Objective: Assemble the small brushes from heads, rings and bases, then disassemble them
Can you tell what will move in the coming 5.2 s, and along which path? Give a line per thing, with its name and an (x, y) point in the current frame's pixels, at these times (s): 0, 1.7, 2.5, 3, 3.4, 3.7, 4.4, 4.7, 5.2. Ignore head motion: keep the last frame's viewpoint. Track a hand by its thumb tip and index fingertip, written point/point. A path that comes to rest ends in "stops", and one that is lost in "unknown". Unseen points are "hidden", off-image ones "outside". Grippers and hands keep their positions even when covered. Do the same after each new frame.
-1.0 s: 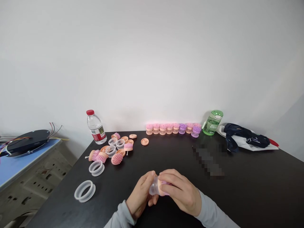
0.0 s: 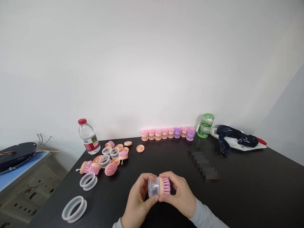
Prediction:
pink bristle brush head: (165, 186) (160, 186) (164, 185) (164, 185) (163, 185) (151, 184) (126, 176) (130, 177) (141, 184)
clear plastic ring: (154, 187) (149, 189) (154, 186) (154, 189) (153, 191) (147, 185) (135, 172) (139, 174) (149, 183)
peach round base: (140, 148) (140, 148) (140, 148) (140, 148) (140, 148) (140, 148) (141, 152) (148, 171) (156, 185)
left hand: (161, 197)/(155, 182) (160, 201)/(150, 184) (159, 200)/(153, 180) (160, 199)/(154, 178) (161, 198)/(154, 187) (154, 194)/(152, 181) (136, 174)/(131, 169) (141, 177)/(136, 171) (152, 188)/(146, 180)

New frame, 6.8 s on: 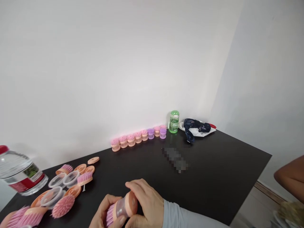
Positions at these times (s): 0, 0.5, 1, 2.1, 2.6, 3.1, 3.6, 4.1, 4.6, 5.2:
pink bristle brush head: hidden hidden (124, 223) (126, 210) (154, 141) (156, 135) stops
clear plastic ring: hidden hidden (136, 216) hidden (153, 145) (155, 142) (157, 139) stops
peach round base: (131, 204) (138, 205) (142, 213) hidden (153, 147) (157, 141) stops
clear plastic ring: outside outside outside outside outside outside outside (80, 217) (84, 213) (70, 212)
right hand: outside/(125, 190) (128, 223)/(137, 208) (135, 190)/outside outside/(118, 202) (152, 144)/(152, 139) (155, 137)/(156, 132) (141, 210)/(132, 202) (136, 216)/(131, 207) (138, 216)/(130, 205) (129, 207)/(123, 188)

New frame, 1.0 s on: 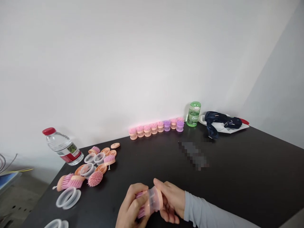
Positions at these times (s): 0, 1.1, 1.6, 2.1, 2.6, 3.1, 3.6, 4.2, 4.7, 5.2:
pink bristle brush head: (143, 204) (143, 192) (170, 133) (173, 126) stops
clear plastic ring: (153, 199) hidden (169, 136) (171, 133) (174, 131) stops
peach round base: (159, 199) hidden (168, 138) (173, 132) stops
clear plastic ring: (68, 198) (68, 198) (68, 198) (68, 198) (89, 193) (107, 188) (110, 186) (100, 184) (105, 184) (139, 190)
pink bristle brush head: (95, 179) (95, 179) (95, 179) (95, 179) (95, 179) (95, 179) (95, 179) (95, 179) (119, 172) (153, 190)
right hand: (152, 177)/(155, 211) (140, 213)/(136, 184) (168, 136)/(168, 131) (171, 128)/(172, 124) (157, 195)/(148, 186) (152, 199)/(148, 189) (154, 199)/(147, 188) (146, 190)/(140, 173) (121, 181)/(116, 167) (148, 209)/(147, 182)

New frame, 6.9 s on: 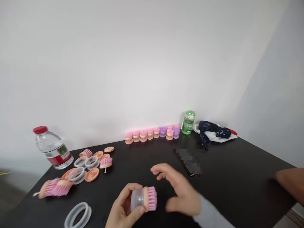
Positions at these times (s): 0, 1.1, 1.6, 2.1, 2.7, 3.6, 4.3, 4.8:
clear plastic ring: (138, 199) (133, 200) (135, 203) (105, 218) outside (135, 192) (137, 197) (137, 198)
pink bristle brush head: (151, 198) (142, 198) (141, 201) (109, 214) outside (120, 200) (123, 204) (123, 204)
peach round base: (92, 175) (92, 175) (92, 175) (92, 175) (110, 178) (149, 184) (148, 193) (148, 194)
left hand: (142, 208)/(140, 191) (144, 208)/(134, 191) (148, 212)/(138, 200) outside outside/(75, 217) (135, 200)/(130, 185) (141, 206)/(135, 188) (141, 204)/(135, 189)
right hand: (161, 219)/(153, 174) (145, 215)/(146, 177) (143, 208)/(140, 195) (112, 186)/(104, 183) (104, 206)/(104, 202) (150, 192)/(153, 181) (149, 206)/(142, 182) (147, 207)/(141, 183)

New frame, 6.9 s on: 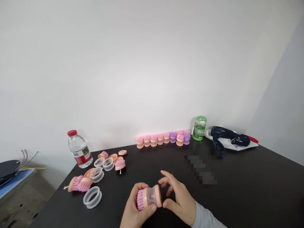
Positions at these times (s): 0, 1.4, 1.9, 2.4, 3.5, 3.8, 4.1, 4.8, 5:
clear plastic ring: (151, 197) (155, 200) (166, 165) (172, 145) stops
pink bristle brush head: (142, 199) (155, 191) (171, 139) stops
peach round base: (158, 196) (155, 205) (166, 168) (172, 147) stops
clear plastic ring: (92, 197) (92, 197) (92, 197) (92, 197) (95, 198) (113, 196) (135, 194) (146, 201) (146, 202)
pink bristle brush head: (120, 165) (120, 165) (120, 165) (120, 165) (116, 168) (125, 175) (153, 180) (156, 195) (157, 199)
left hand: (157, 206)/(148, 190) (149, 210)/(150, 184) unknown
right hand: (161, 208)/(160, 173) (157, 200)/(151, 183) (168, 139)/(169, 136) (156, 186)/(154, 174) (114, 175)/(116, 164) (121, 181)/(127, 170) (150, 186)/(154, 171) (157, 204)/(154, 188) (157, 210)/(152, 192)

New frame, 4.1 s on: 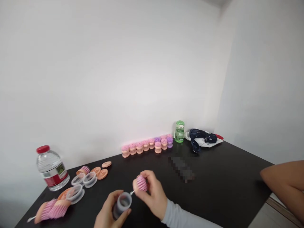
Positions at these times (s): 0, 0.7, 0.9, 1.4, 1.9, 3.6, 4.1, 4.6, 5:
clear plastic ring: (123, 204) (134, 207) (133, 208) (133, 209) (134, 205) hidden hidden (129, 212) (125, 201)
pink bristle brush head: (140, 185) (144, 198) (145, 201) (145, 205) (144, 198) hidden hidden (119, 220) (115, 208)
peach round base: (102, 174) (102, 174) (102, 174) (102, 174) (102, 174) (102, 174) (102, 174) (104, 176) (138, 193)
left hand: (129, 206)/(124, 194) (145, 211)/(140, 198) (144, 214)/(142, 201) (142, 211)/(143, 204) (144, 210)/(138, 197) unknown
right hand: (137, 191)/(141, 177) (145, 208)/(141, 192) (144, 213)/(140, 196) (143, 221)/(140, 200) (144, 207)/(143, 181) (150, 189)/(152, 186) (124, 180)/(122, 172) (101, 177)/(104, 171) (142, 204)/(137, 191)

